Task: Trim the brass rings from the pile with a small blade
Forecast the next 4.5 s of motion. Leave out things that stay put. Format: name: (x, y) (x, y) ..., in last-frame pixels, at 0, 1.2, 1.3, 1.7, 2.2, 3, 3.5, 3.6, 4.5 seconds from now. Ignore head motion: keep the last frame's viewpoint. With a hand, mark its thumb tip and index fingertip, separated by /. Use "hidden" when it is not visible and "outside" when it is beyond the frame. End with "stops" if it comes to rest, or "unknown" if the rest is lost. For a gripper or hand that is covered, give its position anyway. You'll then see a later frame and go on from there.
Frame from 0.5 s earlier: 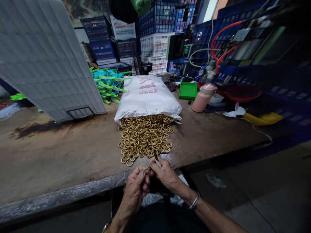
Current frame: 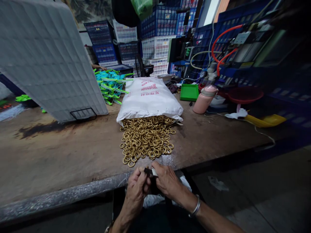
small blade with white handle: (152, 172) (157, 152) (158, 153) (155, 158) (153, 160) (153, 159) (148, 169) (148, 169) (159, 157)
brass ring: hidden (151, 156) (151, 156) (149, 167) (145, 165) (146, 166) (142, 167) (142, 167) (145, 169)
left hand: (146, 170)/(146, 177) (141, 167)/(141, 171) (142, 165)/(142, 168) (148, 168)/(152, 162) (146, 168)/(150, 168) (144, 165)/(146, 172) (143, 166)/(143, 172) (143, 167)/(143, 172) (144, 170)/(144, 178)
right hand: (159, 179)/(151, 173) (155, 153)/(154, 153) (153, 154)/(154, 155) (150, 169)/(152, 167) (147, 161)/(148, 164) (146, 157)/(149, 165) (152, 172)/(146, 170) (154, 174)/(146, 171) (163, 161)/(159, 159)

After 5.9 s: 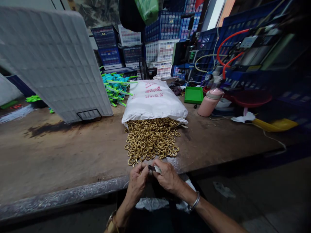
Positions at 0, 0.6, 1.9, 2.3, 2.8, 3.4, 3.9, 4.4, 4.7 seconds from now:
small blade with white handle: (155, 169) (158, 163) (157, 161) (152, 170) (150, 172) (151, 170) (160, 162) stops
left hand: (150, 167)/(150, 172) (152, 168)/(154, 175) (147, 168)/(147, 176) (145, 167)/(144, 173) (145, 169)/(145, 173) (147, 169)/(145, 174) (147, 174)/(147, 180) (142, 170)/(144, 169) (143, 170)/(145, 176)
right hand: (156, 170)/(153, 170) (152, 163)/(153, 172) (150, 163)/(152, 172) (153, 174)/(150, 175) (157, 178)/(150, 174) (158, 175)/(151, 170) (165, 166)/(160, 164) (161, 163)/(161, 161) (163, 163)/(160, 161)

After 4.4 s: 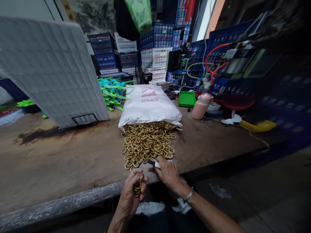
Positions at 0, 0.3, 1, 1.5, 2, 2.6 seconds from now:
small blade with white handle: (155, 164) (155, 164) (156, 161) (155, 163) (154, 165) (150, 173)
left hand: (140, 173)/(141, 172) (140, 174)/(142, 179) (148, 173)/(151, 168) (148, 172)/(149, 173) (148, 170)/(148, 180) (148, 170)/(147, 178)
right hand: (158, 166)/(158, 164) (159, 166)/(157, 163) (150, 170)/(150, 170) (149, 164)/(152, 170) (149, 166)/(150, 172) (157, 178)/(150, 175)

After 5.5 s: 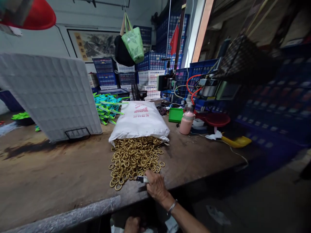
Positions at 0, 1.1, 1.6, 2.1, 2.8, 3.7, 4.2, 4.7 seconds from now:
small blade with white handle: (143, 179) (148, 161) (148, 165) (153, 151) (145, 144) (148, 154) (140, 210) (143, 180)
left hand: (143, 229)/(145, 228) (122, 170)/(119, 164) (124, 167)/(123, 162) unknown
right hand: (152, 182)/(147, 179) (152, 165)/(151, 161) (154, 166)/(148, 161) (154, 152)/(153, 149) (147, 146)/(144, 143) (150, 158)/(144, 152) (146, 211)/(137, 200) (144, 183)/(139, 180)

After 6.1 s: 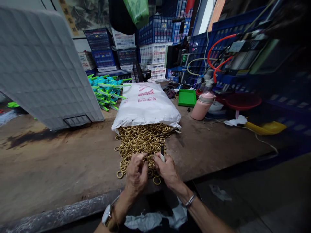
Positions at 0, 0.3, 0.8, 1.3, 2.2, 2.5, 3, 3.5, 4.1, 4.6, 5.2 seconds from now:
small blade with white handle: (162, 155) (163, 160) (161, 187) (161, 188) (163, 186) (158, 179) (160, 182) (158, 184) (156, 187) (152, 187) (142, 181)
brass ring: (150, 156) (153, 172) (152, 193) (151, 195) (151, 202) (144, 201) hidden hidden hidden hidden hidden
brass ring: hidden hidden hidden hidden (156, 179) (156, 180) (151, 190) (147, 192) (146, 193) (148, 202) hidden
left hand: (144, 162)/(147, 154) (150, 176)/(156, 172) (154, 195)/(154, 200) (149, 199)/(150, 202) (152, 207)/(154, 214) (146, 199)/(147, 201) (148, 192)/(148, 189) (149, 193)/(150, 195) (145, 191)/(146, 199) (144, 201)/(146, 211) (129, 192)/(131, 195)
right hand: (153, 156)/(156, 162) (153, 165)/(158, 169) (153, 188)/(156, 197) (155, 187)/(153, 195) (169, 190)/(163, 187) (162, 182)/(161, 178) (158, 184)/(158, 187) unknown

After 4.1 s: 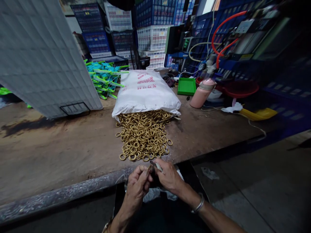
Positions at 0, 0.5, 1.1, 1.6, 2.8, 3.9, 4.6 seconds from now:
small blade with white handle: (157, 166) (153, 166) (144, 163) (152, 157) (153, 161) (162, 154) (171, 140)
brass ring: (149, 170) (151, 177) hidden hidden hidden hidden hidden
brass ring: hidden hidden hidden (145, 162) (144, 168) (148, 176) hidden
handful of brass rings: hidden hidden (132, 184) hidden hidden hidden (140, 184)
left hand: (148, 169)/(149, 176) (148, 176)/(150, 184) (133, 170)/(135, 172) (144, 162)/(145, 161) (143, 167)/(145, 173) (148, 176)/(148, 180) (142, 169)/(145, 172)
right hand: (156, 167)/(154, 171) (161, 170)/(155, 166) (152, 163)/(147, 160) (144, 161)/(149, 165) (146, 160)/(148, 167) (169, 156)/(163, 154) (174, 143)/(172, 142)

